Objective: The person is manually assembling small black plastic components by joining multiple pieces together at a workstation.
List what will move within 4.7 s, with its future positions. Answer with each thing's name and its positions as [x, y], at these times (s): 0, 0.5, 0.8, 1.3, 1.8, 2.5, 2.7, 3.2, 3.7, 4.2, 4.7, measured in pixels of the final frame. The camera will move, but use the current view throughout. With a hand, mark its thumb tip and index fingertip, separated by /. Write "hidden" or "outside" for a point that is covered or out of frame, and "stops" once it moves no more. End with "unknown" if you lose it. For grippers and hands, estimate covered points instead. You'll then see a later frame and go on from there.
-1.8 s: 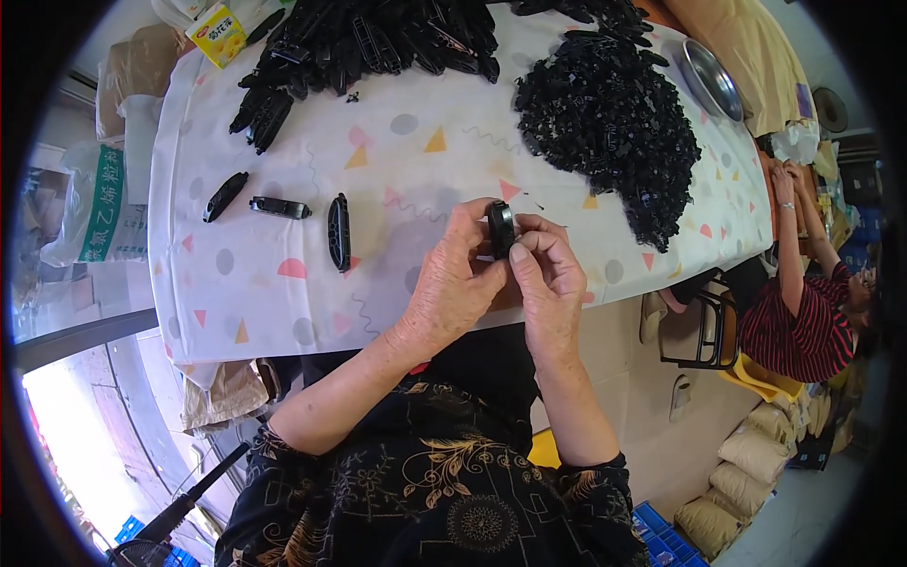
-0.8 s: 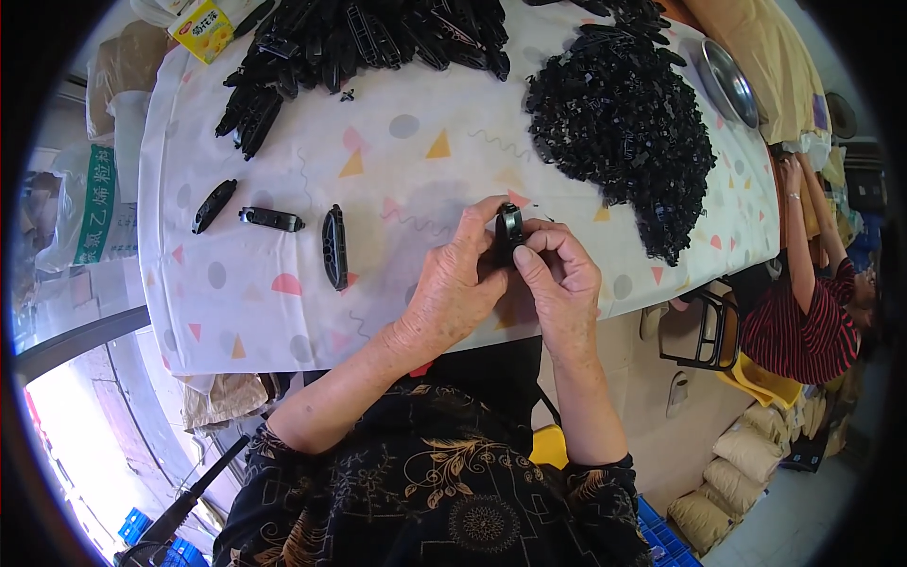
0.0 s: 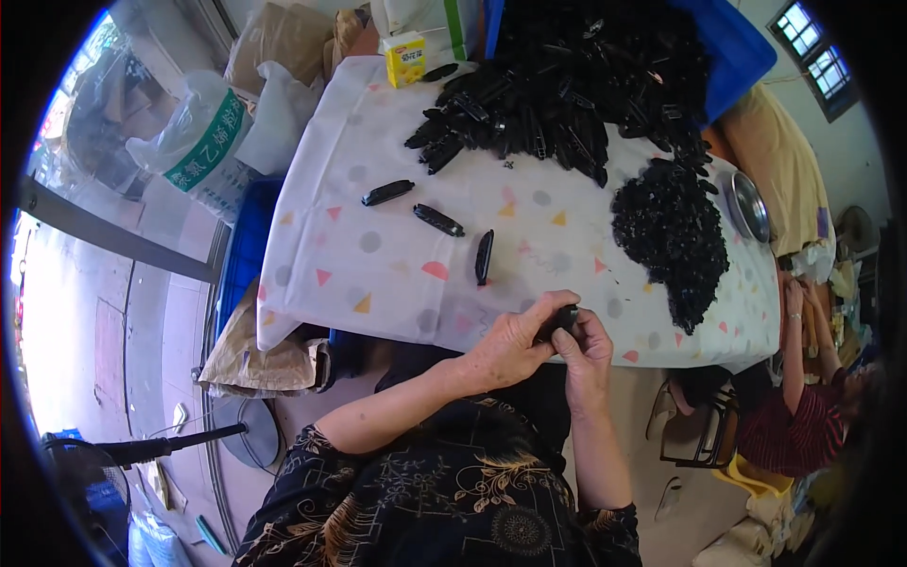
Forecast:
black oval plastic shell: [558, 320] [394, 189] hidden hidden hidden [388, 202] stops
black oval plastic shell: hidden hidden hidden [432, 154] [442, 161] [589, 272] [566, 268] [557, 271] [554, 303] [551, 323] [559, 299]
small black plastic clip: hidden hidden hidden [626, 279] [630, 277] [612, 271] [614, 266] [590, 275] [571, 305] hidden hidden
small black plastic clip: hidden hidden hidden hidden hidden [609, 269] [598, 261] [591, 221] stops
left hand: [551, 341]/[569, 293] [435, 231]/[440, 218] [439, 169]/[446, 150] [421, 166]/[433, 152] [441, 169]/[444, 153] [608, 283]/[603, 271] [588, 272]/[584, 258] [553, 253]/[566, 236] [550, 289]/[566, 282] [558, 319]/[574, 305] [555, 322]/[566, 290]
right hand: [555, 334]/[560, 312] [633, 303]/[642, 291] [651, 291]/[661, 276] [630, 285]/[639, 283] [629, 280]/[632, 273] [618, 274]/[616, 275] [622, 267]/[619, 270] [596, 278]/[593, 279] [581, 312]/[583, 310] [570, 330]/[576, 317] [567, 309]/[578, 281]

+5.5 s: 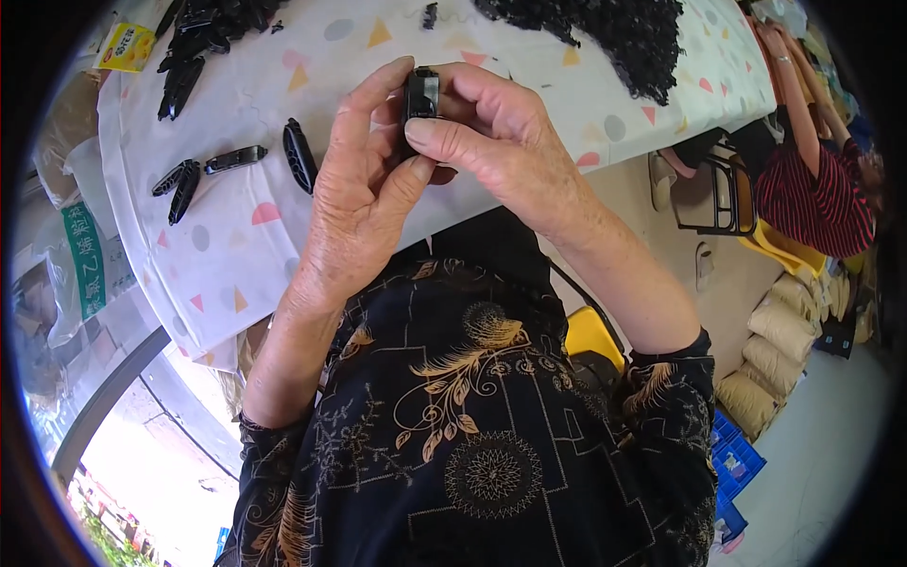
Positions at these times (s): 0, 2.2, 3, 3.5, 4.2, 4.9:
black oval plastic shell: [419, 111] [272, 138] [270, 173] [254, 191] stops
black oval plastic shell: hidden hidden hidden hidden [284, 64] [501, 170]
small black plastic clip: [429, 16] [429, 16] [429, 16] [410, 15] [475, 82] [519, 157]
left hand: [426, 155]/[403, 68] [270, 114]/[261, 88] [278, 148]/[273, 130] [274, 27]/[254, 12] [304, 86]/[323, 56] [466, 168]/[496, 140]
right hand: [412, 128]/[394, 103] [642, 204]/[651, 186] [505, 40]/[505, 24] [431, 32]/[432, 19] [491, 106]/[498, 95] [538, 155]/[531, 146]

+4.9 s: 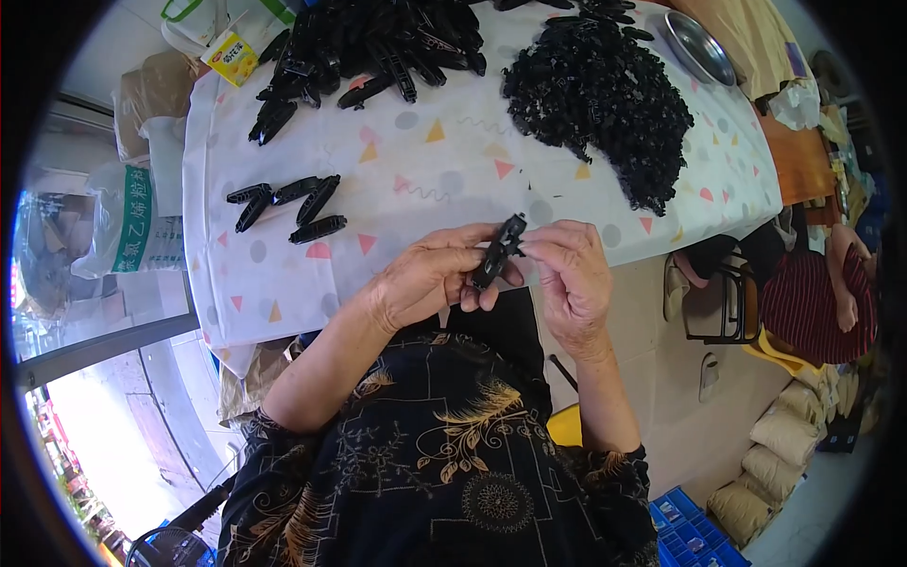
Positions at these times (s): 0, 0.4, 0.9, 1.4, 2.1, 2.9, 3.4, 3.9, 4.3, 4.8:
black oval plastic shell: [497, 252] [488, 298] [496, 275] [473, 234] [422, 221] [368, 210] stops
black oval plastic shell: [366, 91] [366, 91] [366, 91] [366, 91] [366, 91] [364, 92] [456, 185] [500, 229] [485, 232] [469, 201]
small black plastic clip: hidden hidden hidden hidden hidden [539, 207] [502, 215] hidden hidden hidden
left hand: [482, 253]/[511, 235] [480, 276]/[516, 275] [489, 282]/[512, 254] [472, 269]/[473, 193] [433, 213]/[438, 188] [361, 106]/[356, 89] [448, 181]/[474, 170] [491, 229]/[511, 212] [495, 259]/[503, 219] [476, 232]/[472, 176]
right hand: [539, 250]/[532, 242] [516, 291]/[510, 282] [512, 279]/[504, 259] [472, 250]/[473, 216] [587, 166]/[590, 158] [545, 217]/[548, 217] [519, 220]/[523, 212] [516, 247]/[511, 238] [503, 244]/[502, 222] [488, 220]/[488, 208]

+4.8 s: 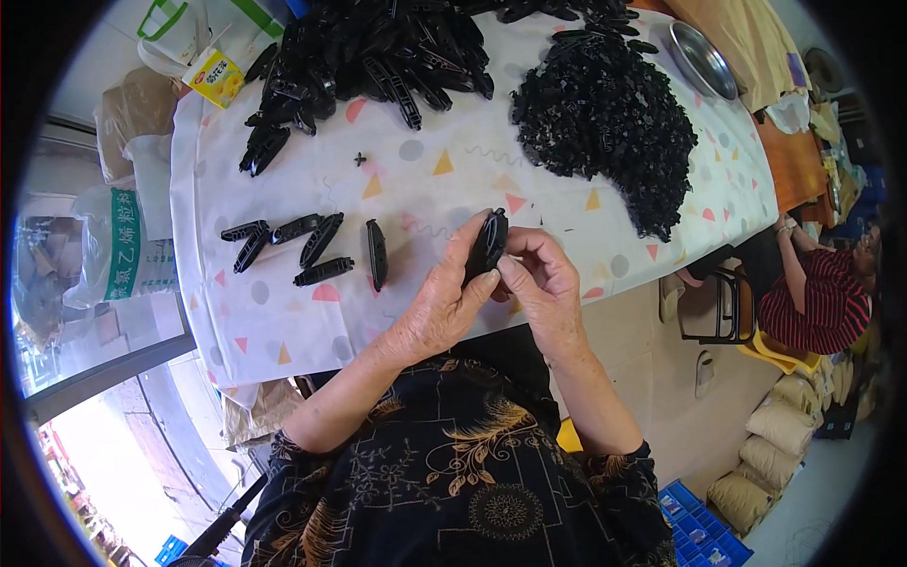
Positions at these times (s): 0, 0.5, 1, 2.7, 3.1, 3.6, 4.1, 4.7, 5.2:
black oval plastic shell: [486, 248] [500, 241] [463, 253] [421, 242] stops
black oval plastic shell: hidden hidden hidden [496, 231] [482, 222] [468, 199] [447, 223] stops
black oval plastic shell: hidden hidden hidden [431, 88] [431, 88] [431, 88] [431, 88] [427, 104] [520, 191]
small black plastic clip: hidden hidden hidden hidden hidden hidden hidden [559, 159] [550, 189]
left hand: [490, 274]/[484, 216] [495, 281]/[502, 205] [468, 273]/[475, 250] [490, 224]/[504, 190] [489, 257]/[483, 189] [471, 237]/[470, 169] [421, 119]/[445, 93] [422, 126]/[428, 99] [522, 198]/[526, 182]
right hand: [503, 264]/[503, 251] [498, 259]/[493, 243] [538, 181]/[550, 164] [516, 234]/[516, 238] [494, 237]/[496, 216] [466, 217]/[464, 192] [586, 178]/[594, 166] [562, 161]/[558, 158] [564, 185]/[560, 180]

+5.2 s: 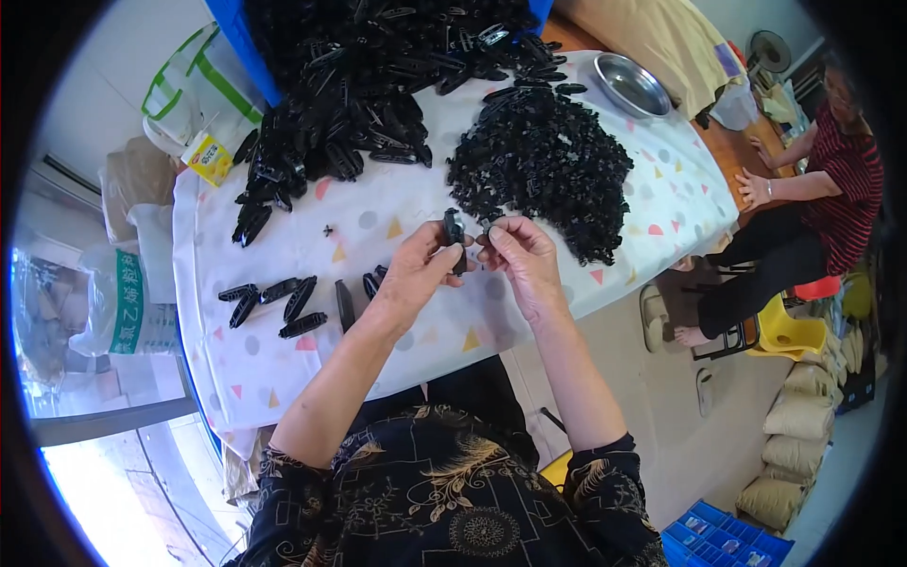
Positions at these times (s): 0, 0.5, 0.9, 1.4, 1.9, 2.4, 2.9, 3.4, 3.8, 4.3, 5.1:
black oval plastic shell: [455, 241] [451, 249] [453, 248] [450, 258] [415, 243] [417, 233] [418, 223] [454, 297] [464, 297] [451, 285] [432, 267]
black oval plastic shell: [397, 155] [397, 155] [397, 155] [397, 155] [397, 155] [397, 163] [438, 211] [476, 274] [485, 281] [471, 300] [451, 243]
small black plastic clip: [485, 235] [466, 255] hidden hidden hidden hidden hidden hidden hidden hidden hidden
small black plastic clip: hidden hidden hidden hidden hidden [513, 221] [515, 223] [513, 254] [496, 297] hidden hidden
left hand: [458, 247]/[464, 233] [461, 269]/[459, 239] [460, 278]/[451, 237] [453, 285]/[444, 229] [420, 253]/[423, 223] [384, 166]/[391, 153] [442, 231]/[431, 216] [490, 294]/[477, 260] [484, 313]/[475, 260] [483, 322]/[478, 272] [457, 272]/[442, 222]
right hand: [495, 230]/[493, 226] [472, 260]/[471, 258] [465, 259]/[464, 257] [449, 273]/[448, 248] [474, 255]/[478, 239] [517, 224]/[520, 218] [531, 216]/[521, 211] [520, 258]/[517, 254] [512, 300]/[510, 293] [502, 308]/[495, 304] [456, 256]/[458, 227]

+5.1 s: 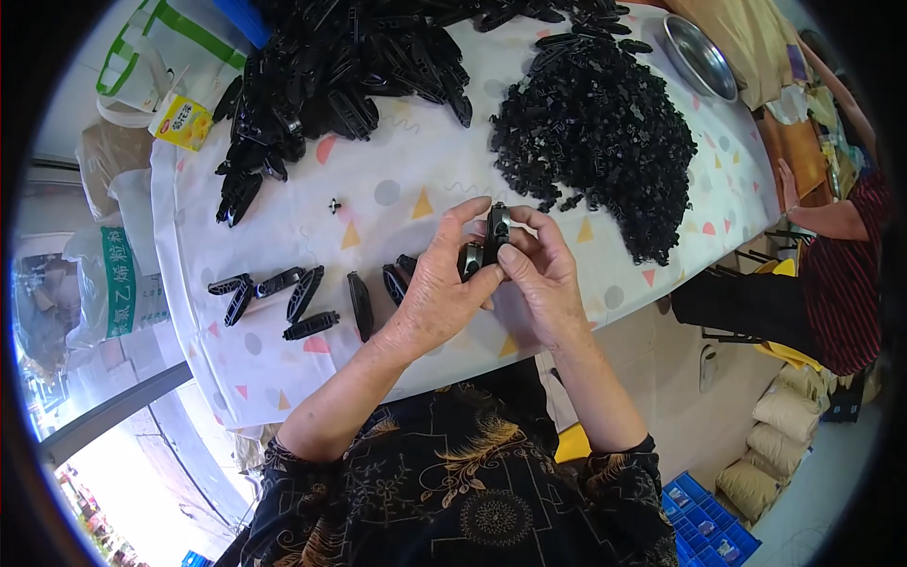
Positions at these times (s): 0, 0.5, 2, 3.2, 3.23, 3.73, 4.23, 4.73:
black oval plastic shell: [471, 262] [475, 254] [487, 324] stops
black oval plastic shell: [497, 234] [507, 229] hidden hidden hidden hidden [424, 248] [424, 248]
black oval plastic shell: hidden hidden [528, 233] [518, 237] [516, 236] [508, 245] [466, 268] [466, 268]
black oval plastic shell: hidden hidden [420, 88] [420, 88] [420, 88] [420, 88] [451, 112] [485, 141]
small black plastic clip: hidden hidden hidden hidden hidden hidden [541, 210] [578, 225]
left hand: [500, 268]/[483, 201] [500, 264]/[498, 200] [530, 270]/[524, 229] [512, 270]/[502, 236] [511, 271]/[502, 235] [503, 275]/[508, 208] [422, 117]/[442, 100] [481, 158]/[473, 141]
right hand: [502, 251]/[504, 210] [506, 247]/[509, 217] [584, 261]/[578, 250] [540, 247]/[542, 234] [537, 245]/[540, 231] [508, 259]/[512, 228] [550, 218]/[547, 199] [593, 220]/[584, 217]

